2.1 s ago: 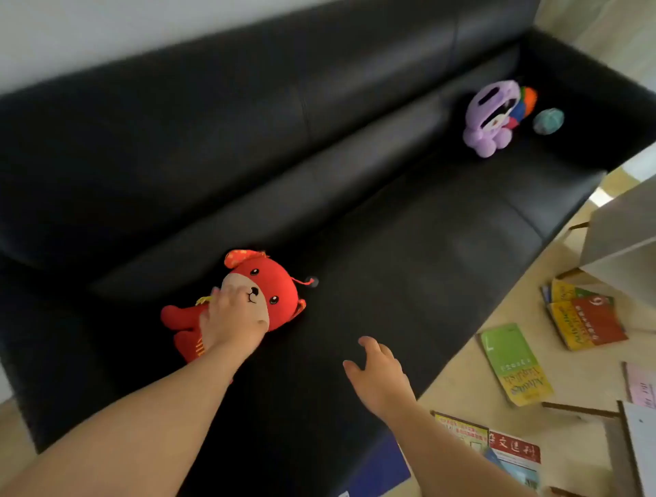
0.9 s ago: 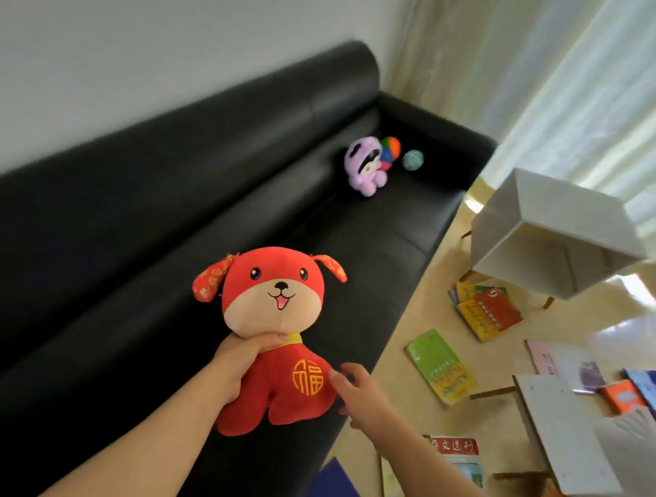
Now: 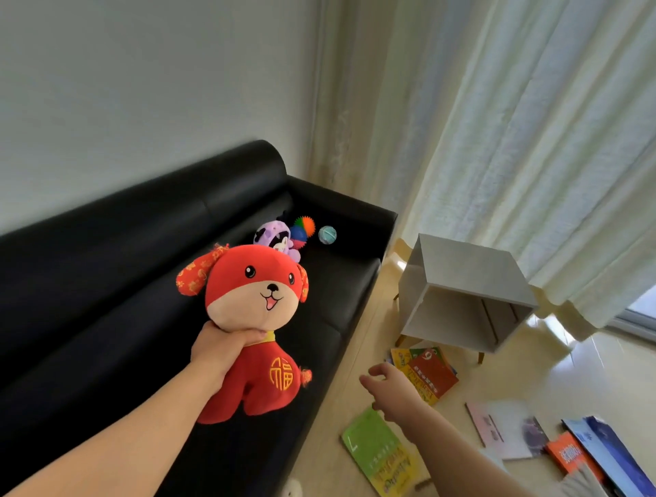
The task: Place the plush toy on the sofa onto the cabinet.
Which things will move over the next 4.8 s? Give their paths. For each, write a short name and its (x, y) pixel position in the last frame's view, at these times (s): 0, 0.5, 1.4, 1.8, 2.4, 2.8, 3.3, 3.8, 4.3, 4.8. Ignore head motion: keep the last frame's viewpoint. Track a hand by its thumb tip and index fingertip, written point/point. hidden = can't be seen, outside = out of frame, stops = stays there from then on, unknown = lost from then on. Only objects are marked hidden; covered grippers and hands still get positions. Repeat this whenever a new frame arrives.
red dog plush toy: (254, 332) (239, 246) (235, 243) (242, 236) (307, 212) (430, 209) (518, 202) (577, 220) outside outside
purple plush toy: (276, 239) (276, 239) (276, 239) (280, 241) (344, 234) (458, 252) (535, 254) (586, 275) outside outside
left hand: (266, 330)/(237, 318) (249, 242)/(219, 245) (243, 240)/(222, 241) (250, 234)/(228, 235) (316, 214)/(297, 204) (437, 217)/(425, 203) (526, 203)/(515, 201) (583, 222)/(579, 221) outside outside
right hand: (360, 371)/(365, 365) (316, 257)/(320, 260) (268, 235)/(255, 227) (272, 224)/(269, 227) (356, 205)/(354, 208) (490, 217)/(482, 227) (579, 220)/(569, 228) (635, 250)/(622, 259) outside outside

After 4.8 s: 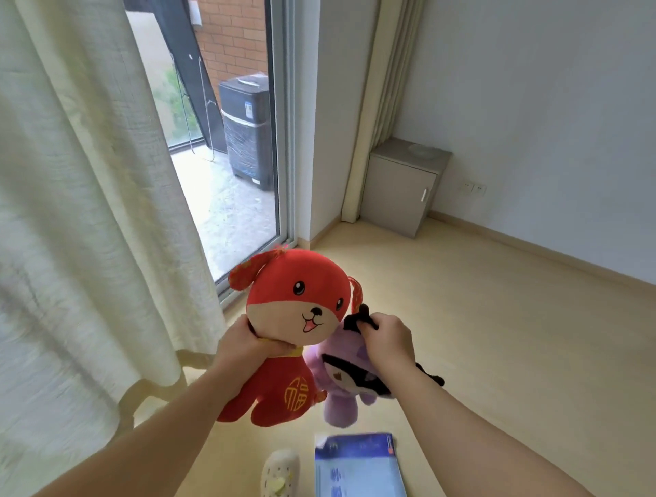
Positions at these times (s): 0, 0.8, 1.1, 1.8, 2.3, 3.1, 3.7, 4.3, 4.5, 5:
red dog plush toy: (286, 336) (326, 152) (353, 129) (388, 103) (411, 91) (407, 128) (411, 111) stops
purple plush toy: (347, 370) (357, 177) (382, 145) (409, 110) (427, 98) (428, 120) (427, 130) (426, 126) (424, 128) (424, 122)
left hand: (300, 349)/(281, 318) (333, 157)/(325, 151) (358, 132)/(348, 130) (392, 106)/(384, 104) (414, 94)/(406, 93) (407, 125)/(399, 127) (414, 111)/(412, 103) (409, 116)/(408, 108) stops
right hand: (363, 316)/(360, 332) (368, 152)/(364, 159) (391, 129)/(392, 132) (418, 101)/(417, 102) (435, 88)/(433, 92) (426, 110)/(425, 114) (428, 124)/(433, 118) (430, 122)/(434, 120) (429, 124)/(432, 119) (427, 116)/(432, 112)

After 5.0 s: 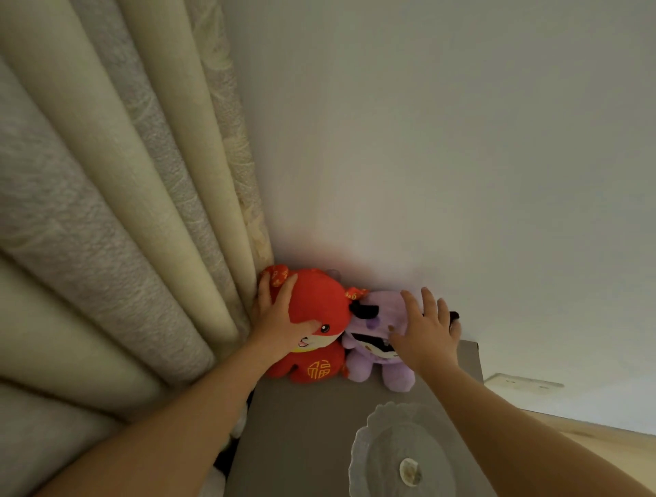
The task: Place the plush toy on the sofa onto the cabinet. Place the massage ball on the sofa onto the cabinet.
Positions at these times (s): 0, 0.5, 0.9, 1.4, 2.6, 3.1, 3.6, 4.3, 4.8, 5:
red dog plush toy: (310, 326) (328, 350) (328, 350) hidden hidden hidden hidden hidden hidden hidden
purple plush toy: (383, 337) (409, 359) (409, 359) hidden hidden hidden hidden hidden hidden hidden
left hand: (317, 318)/(293, 269) (317, 414)/(294, 385) unknown
right hand: (391, 322)/(405, 283) (417, 387)/(412, 348) outside unknown

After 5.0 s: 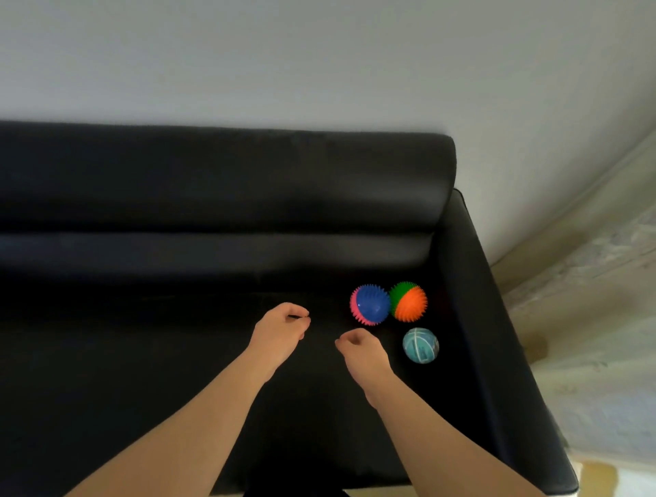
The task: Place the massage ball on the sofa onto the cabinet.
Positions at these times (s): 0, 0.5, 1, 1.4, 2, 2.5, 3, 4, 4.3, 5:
blue and pink spiky ball: (370, 304) (370, 304) (370, 304) (373, 300) (353, 278) (340, 266) outside hidden hidden hidden
green and orange spiky ball: (408, 301) (408, 301) (408, 301) (406, 297) (401, 290) (456, 337) outside hidden hidden hidden
left hand: (308, 317)/(309, 306) (362, 288)/(365, 276) (388, 313)/(388, 279) (382, 313)/(379, 279) (365, 273)/(345, 251) (339, 229)/(350, 249) (554, 453)/(535, 477) unknown
right hand: (338, 336)/(339, 331) (401, 321)/(405, 319) (407, 302)/(421, 286) (394, 306)/(409, 277) (391, 284)/(421, 278) (475, 338)/(462, 346) outside unknown

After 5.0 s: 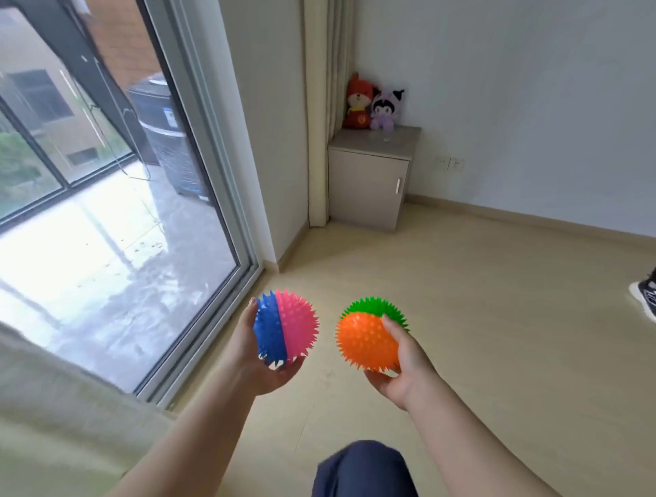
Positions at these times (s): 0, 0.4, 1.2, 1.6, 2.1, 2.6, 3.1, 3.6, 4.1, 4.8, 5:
blue and pink spiky ball: (286, 327) (349, 192) (396, 113) (394, 96) (387, 103) (382, 120) (382, 126) (369, 131) (368, 130) (368, 130) hidden
green and orange spiky ball: (372, 334) (401, 194) (429, 112) (425, 98) (417, 98) (402, 116) (399, 123) (387, 121) (386, 121) (386, 121) hidden
left hand: (263, 300)/(277, 319) (336, 174)/(350, 191) (389, 101)/(392, 115) (389, 85)/(389, 100) (385, 91)/(379, 108) (387, 109)/(372, 124) (390, 114)/(375, 130) (376, 122)/(360, 132) (366, 112)/(355, 117) (351, 105)/(348, 110) (362, 130)/(362, 129)
right hand: (376, 314)/(379, 333) (402, 186)/(402, 204) (431, 110)/(429, 122) (427, 96)/(425, 109) (417, 98)/(420, 107) (396, 115)/(404, 127) (394, 124)/(403, 130) (385, 122)/(391, 127) (385, 111)/(389, 115) (354, 103)/(358, 102) (359, 125)/(362, 123)

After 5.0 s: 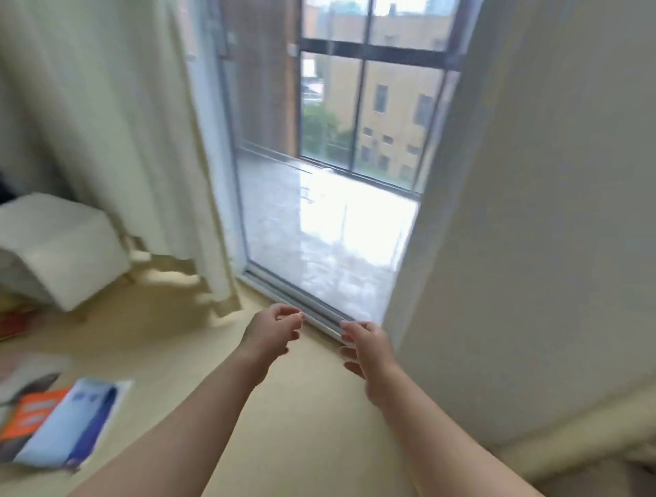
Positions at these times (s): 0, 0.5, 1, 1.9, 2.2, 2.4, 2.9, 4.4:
left hand: (301, 313)/(303, 313) outside outside outside outside outside outside outside
right hand: (341, 324)/(342, 328) (22, 311)/(19, 312) outside outside outside outside outside outside

